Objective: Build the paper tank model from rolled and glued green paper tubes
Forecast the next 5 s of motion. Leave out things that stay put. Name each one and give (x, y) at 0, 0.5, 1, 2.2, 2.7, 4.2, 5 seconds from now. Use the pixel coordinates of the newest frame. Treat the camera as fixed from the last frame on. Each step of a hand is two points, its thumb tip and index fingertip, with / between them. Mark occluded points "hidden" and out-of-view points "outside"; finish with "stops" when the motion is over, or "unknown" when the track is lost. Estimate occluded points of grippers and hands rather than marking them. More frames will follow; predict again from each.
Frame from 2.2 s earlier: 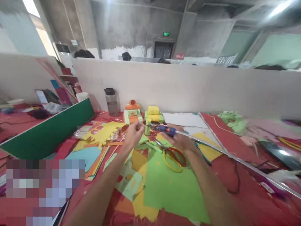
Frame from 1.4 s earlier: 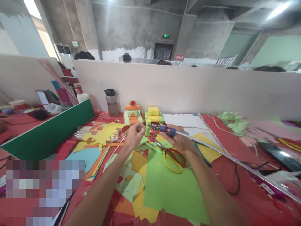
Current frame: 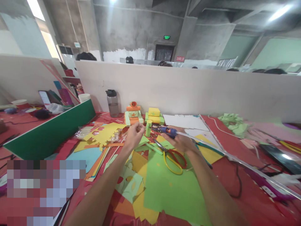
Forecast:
blue hot glue gun: (167, 131) (172, 129) (182, 123) (181, 137) stops
rolled green paper tube: (148, 129) (148, 129) (148, 129) (149, 128) (151, 126) (155, 130) (156, 130)
left hand: (144, 129)/(144, 130) (144, 128)/(143, 130) (143, 127)/(142, 129) (141, 126)/(141, 128) (142, 125)/(141, 127) (146, 131)/(147, 132) (148, 131)/(151, 130)
right hand: (162, 134)/(164, 134) (167, 133)/(165, 135) (179, 131)/(183, 133) (147, 129)/(150, 120) (149, 129)/(150, 123) (155, 133)/(153, 127) (155, 133)/(154, 125)

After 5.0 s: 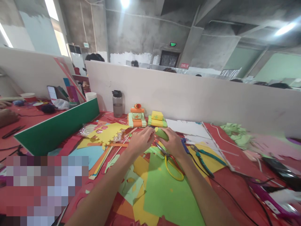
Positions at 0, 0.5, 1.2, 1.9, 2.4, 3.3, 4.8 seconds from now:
left hand: (152, 134)/(154, 133) (154, 137)/(159, 129) (155, 139)/(163, 130) (157, 141)/(165, 131) (157, 140)/(164, 132) (155, 130)/(154, 135) (153, 131)/(152, 136)

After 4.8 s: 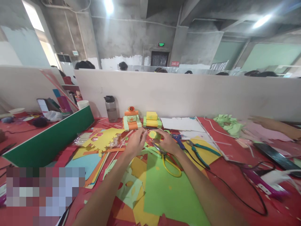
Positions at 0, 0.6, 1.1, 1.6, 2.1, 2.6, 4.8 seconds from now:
rolled green paper tube: (155, 135) (160, 131) (160, 131) (160, 131) (157, 134) (151, 138) (179, 121)
left hand: (147, 132)/(146, 137) (147, 136)/(147, 138) (145, 136)/(146, 138) (146, 136)/(146, 139) (140, 137)/(143, 136) (151, 137)/(147, 129) (150, 113)/(150, 114)
right hand: (151, 140)/(149, 131) (163, 126)/(158, 128) (161, 127)/(159, 128) (162, 126)/(161, 127) (158, 129)/(157, 128) (152, 138)/(152, 136) (182, 119)/(179, 121)

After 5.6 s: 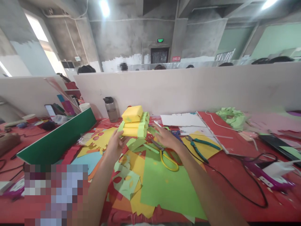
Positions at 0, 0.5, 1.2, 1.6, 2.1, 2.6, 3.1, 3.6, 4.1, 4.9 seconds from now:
blue hot glue gun: (175, 133) (175, 133) (175, 133) (175, 133) (175, 133) (175, 133) (175, 133) (175, 133) (175, 133) (175, 122)
rolled green paper tube: hidden hidden (156, 137) (162, 140) (159, 134) (158, 127) (145, 129) (147, 126) (135, 119) (132, 121)
yellow and green paper tank: (134, 122) (127, 126) (130, 132) (138, 142) (139, 144) stops
left hand: (124, 131)/(123, 128) (117, 135)/(117, 133) (123, 140)/(120, 134) (133, 149)/(129, 138) (130, 146)/(125, 138) (154, 130)/(156, 124) (146, 127)/(148, 127) (147, 131)/(146, 126) (133, 123)/(134, 119) (136, 124)/(136, 127)
right hand: (155, 134)/(152, 125) (152, 149)/(141, 140) (160, 146)/(151, 134) (172, 147)/(159, 139) (161, 139)/(158, 131) (155, 128)/(156, 123) (154, 130)/(152, 123) (153, 128)/(153, 124) (183, 129)/(187, 131) (178, 127)/(182, 125)

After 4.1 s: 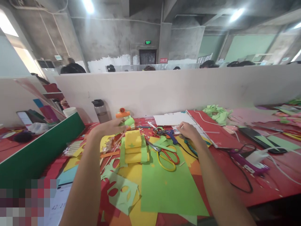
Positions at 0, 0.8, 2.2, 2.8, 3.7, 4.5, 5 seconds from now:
blue hot glue gun: (170, 134) (169, 122) (160, 126) (159, 126) (159, 126) (157, 128) (157, 131)
rolled green paper tube: (129, 122) (126, 124) (131, 128) (135, 129) (135, 128) (134, 126) (133, 124)
left hand: (128, 127)/(128, 121) (131, 127)/(130, 131) (135, 127)/(137, 121) (137, 129)/(140, 123) (138, 127)/(140, 122) (137, 124)/(139, 120) (136, 122)/(137, 120)
right hand: (177, 128)/(180, 130) (172, 127)/(175, 124) (155, 128)/(154, 132) (155, 127)/(156, 130) (155, 126)/(156, 129) (152, 129)/(156, 132) (152, 133)/(154, 135)

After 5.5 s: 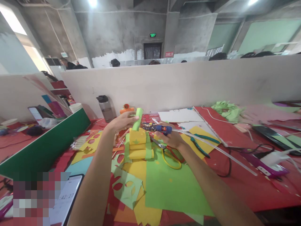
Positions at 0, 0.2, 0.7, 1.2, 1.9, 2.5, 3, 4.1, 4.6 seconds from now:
blue hot glue gun: (161, 128) (160, 127) (166, 122) (167, 119) (169, 119) (164, 120) (166, 118) stops
left hand: (140, 117)/(141, 114) (140, 118)/(141, 115) (139, 118)/(139, 117) (136, 118)/(137, 117) (136, 117)/(136, 116) (136, 118)/(136, 117) (138, 120)/(139, 117) (142, 123)/(144, 119) (142, 123)/(145, 119)
right hand: (155, 131)/(158, 132) (155, 131)/(158, 132) (177, 118)/(161, 123) (171, 116)/(169, 120) (181, 113)/(169, 112) (180, 114)/(170, 111) (163, 120)/(166, 124) (163, 121)/(165, 129) (163, 120)/(168, 130)

